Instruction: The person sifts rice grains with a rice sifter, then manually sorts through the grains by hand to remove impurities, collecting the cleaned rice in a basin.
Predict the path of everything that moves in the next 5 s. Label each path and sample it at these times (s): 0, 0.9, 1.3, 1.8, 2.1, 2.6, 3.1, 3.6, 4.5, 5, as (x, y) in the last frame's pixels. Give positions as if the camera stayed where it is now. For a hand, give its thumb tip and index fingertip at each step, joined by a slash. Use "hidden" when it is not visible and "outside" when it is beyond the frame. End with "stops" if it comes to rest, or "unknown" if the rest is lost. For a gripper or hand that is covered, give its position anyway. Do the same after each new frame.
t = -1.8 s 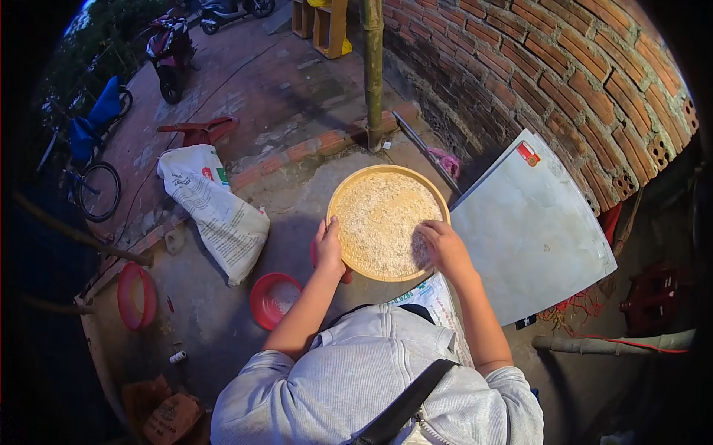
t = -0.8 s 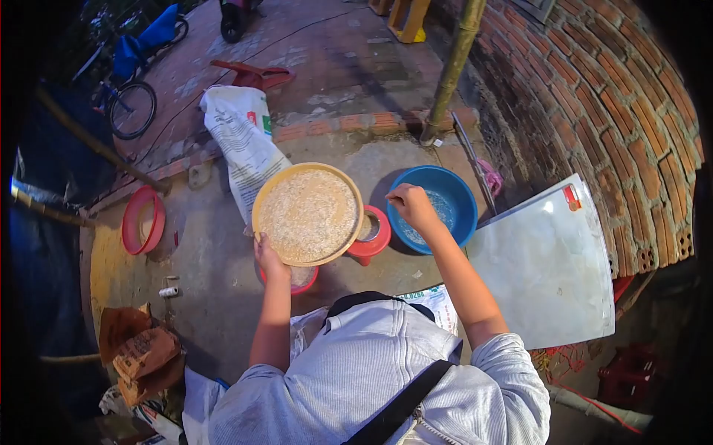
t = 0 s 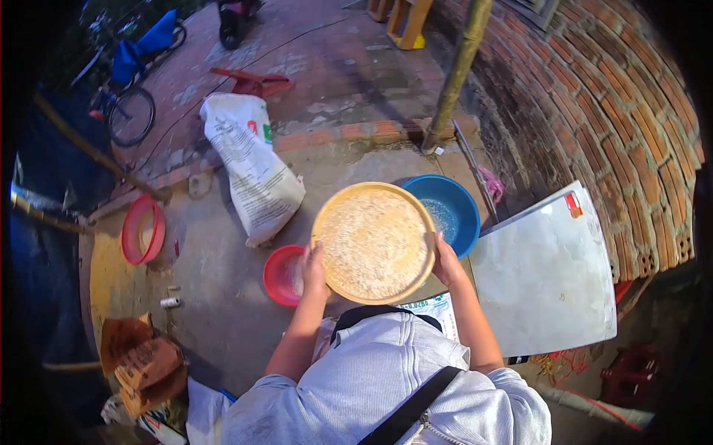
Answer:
round woven bamboo rice sifter: (373, 243) (470, 268) (467, 269) (468, 260) (454, 252) (444, 255) (456, 251) (446, 251) (451, 251) (457, 254)
left hand: (318, 243)/(321, 235) (496, 264)/(507, 250) (462, 276)/(465, 275) (388, 230)/(391, 217) (420, 228)/(424, 217) (482, 255)/(487, 239) (446, 285)/(450, 282) (411, 232)/(412, 227) (454, 242)/(457, 232) (477, 297)/(484, 292)
right hand: (436, 234)/(420, 235) (521, 285)/(509, 275) (513, 286)/(501, 279) (511, 275)/(500, 270) (503, 266)/(489, 261) (496, 262)/(483, 255) (504, 266)/(492, 258) (494, 263)/(480, 257) (499, 267)/(485, 260) (504, 271)/(492, 265)

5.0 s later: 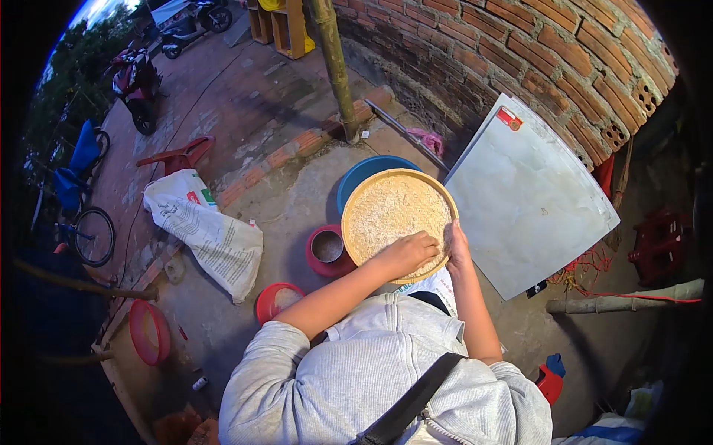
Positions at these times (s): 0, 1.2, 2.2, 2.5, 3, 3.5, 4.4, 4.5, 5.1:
round woven bamboo rice sifter: (400, 226) (396, 222) (406, 233) (436, 236) (430, 228) (424, 212) (407, 215) (396, 214) (406, 216)
left hand: (432, 260)/(438, 252) (345, 219)/(349, 212) (360, 237)/(364, 232) (392, 239)/(393, 233) (382, 228)/(385, 223) (373, 198)/(367, 185) (425, 244)/(427, 240) (410, 238)/(413, 232) (320, 235)/(317, 226)
right hand: (455, 219)/(442, 219) (452, 218)/(436, 217) (420, 251)/(417, 240) (457, 254)/(454, 248) (474, 223)/(467, 211) (484, 217)/(473, 211) (467, 211)/(455, 210) (454, 208)/(443, 208) (460, 217)/(450, 213)

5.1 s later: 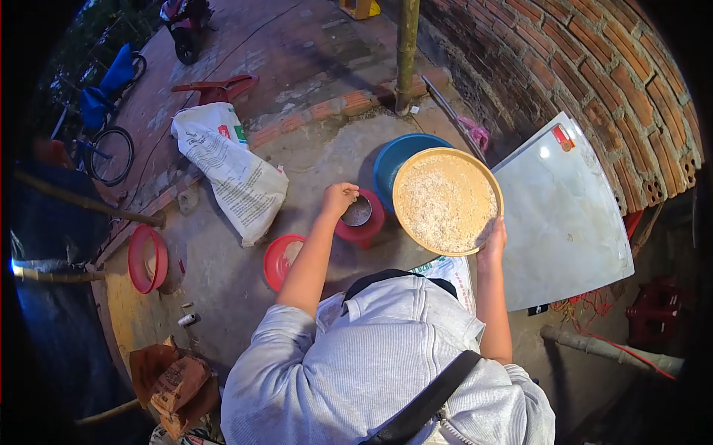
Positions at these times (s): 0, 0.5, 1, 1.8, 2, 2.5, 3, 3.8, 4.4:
round woven bamboo rice sifter: (448, 201) (439, 206) (458, 205) (500, 228) (504, 225) (491, 223) (484, 221) (497, 223) (498, 221)
left hand: (355, 197)/(355, 187) (405, 185)/(408, 175) (482, 258)/(490, 248) (496, 269)/(501, 267) (498, 254)/(502, 252) (398, 182)/(399, 179) (394, 191)/(386, 176) (463, 192)/(469, 196) (462, 187)/(469, 193)
right hand: (500, 217)/(490, 210) (494, 216)/(484, 211) (513, 224)/(504, 217) (542, 263)/(535, 251) (544, 262)/(538, 251) (535, 253)/(528, 243) (531, 249)/(523, 240) (543, 252)/(547, 236) (534, 251)/(536, 240)

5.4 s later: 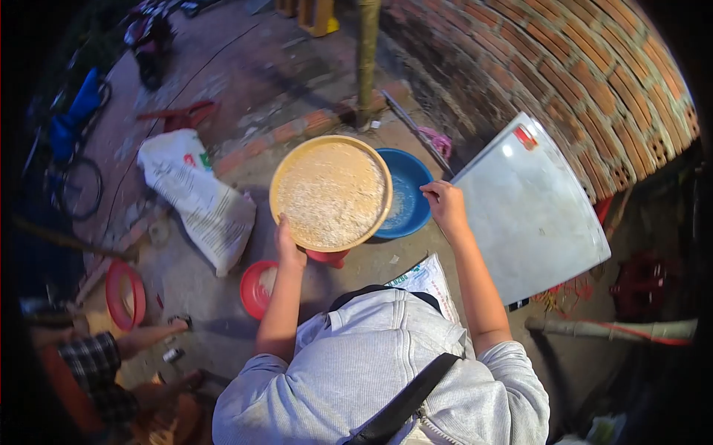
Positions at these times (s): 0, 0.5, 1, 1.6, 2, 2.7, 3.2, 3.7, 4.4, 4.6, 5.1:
round woven bamboo rice sifter: (331, 194) (233, 235) (335, 198) (451, 206) (454, 210) (439, 215) (438, 220) (428, 206) (443, 208) (432, 210) (426, 214)
left hand: (284, 212)/(296, 207) (206, 273)/(212, 262) (279, 211)/(291, 207) (427, 197)/(427, 165) (452, 246)/(457, 223) (400, 196)/(401, 190) (336, 216)/(329, 197) (424, 206)/(431, 197) (434, 257)/(442, 254) (441, 239)/(446, 235) (381, 197)/(383, 193)
right hand: (427, 194)/(423, 188) (336, 216)/(323, 209) (416, 190)/(394, 190) (502, 228)/(491, 217) (500, 234)/(490, 222) (485, 231)/(472, 222) (484, 237)/(471, 228) (478, 220)/(466, 212) (492, 228)/(482, 216) (482, 226)/(471, 216) (473, 224)/(462, 217)

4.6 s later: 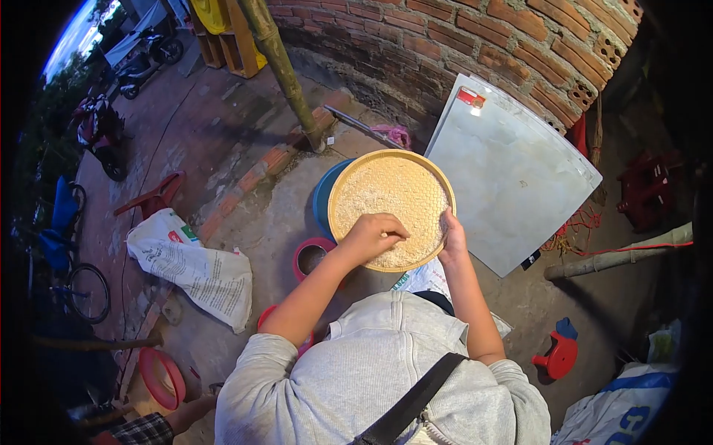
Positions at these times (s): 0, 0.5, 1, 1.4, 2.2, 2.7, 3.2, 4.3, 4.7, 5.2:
round woven bamboo rice sifter: (392, 210) (389, 216) (404, 218) (400, 219) (370, 223) (291, 243) (254, 264) (336, 225) (419, 209) (436, 206)
left hand: (401, 240)/(405, 235) (334, 219)/(335, 214) (307, 247)/(302, 234) (345, 219)/(356, 215) (317, 232)/(320, 222) (250, 272)/(252, 264) (226, 302)/(227, 294) (283, 246)/(287, 237) (381, 195)/(364, 164) (453, 249)/(461, 227)
right hand: (447, 207)/(434, 201) (440, 208)/(427, 205) (455, 217)/(441, 212) (454, 215)/(440, 212) (364, 211)/(359, 192) (321, 248)/(309, 246) (273, 240)/(266, 239) (391, 201)/(381, 204) (477, 210)/(461, 204) (489, 220)/(475, 210)

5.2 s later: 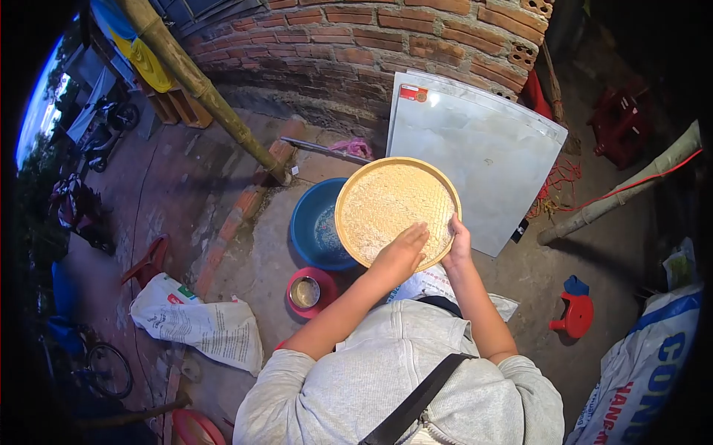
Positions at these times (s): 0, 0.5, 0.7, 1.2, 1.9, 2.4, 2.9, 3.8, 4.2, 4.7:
round woven bamboo rice sifter: (398, 215) (378, 223) (372, 225) (355, 228) (364, 227) (378, 224) (366, 231) (342, 238) (332, 243) (276, 285)
left hand: (422, 253)/(425, 230) (349, 233)/(352, 225) (303, 244)/(302, 237) (294, 278)/(286, 269) (379, 235)/(371, 209) (392, 263)/(397, 254) (286, 271)/(287, 267) (297, 260)/(305, 253) (291, 268)/(298, 261) (256, 323)/(260, 314)
right hand: (454, 213)/(438, 207) (433, 213)/(417, 208) (424, 213)/(408, 209) (408, 211)/(392, 210) (419, 213)/(402, 210) (430, 215)/(414, 211) (415, 220)/(401, 217) (392, 212)/(391, 204) (339, 285)/(328, 274) (289, 288)/(283, 286)

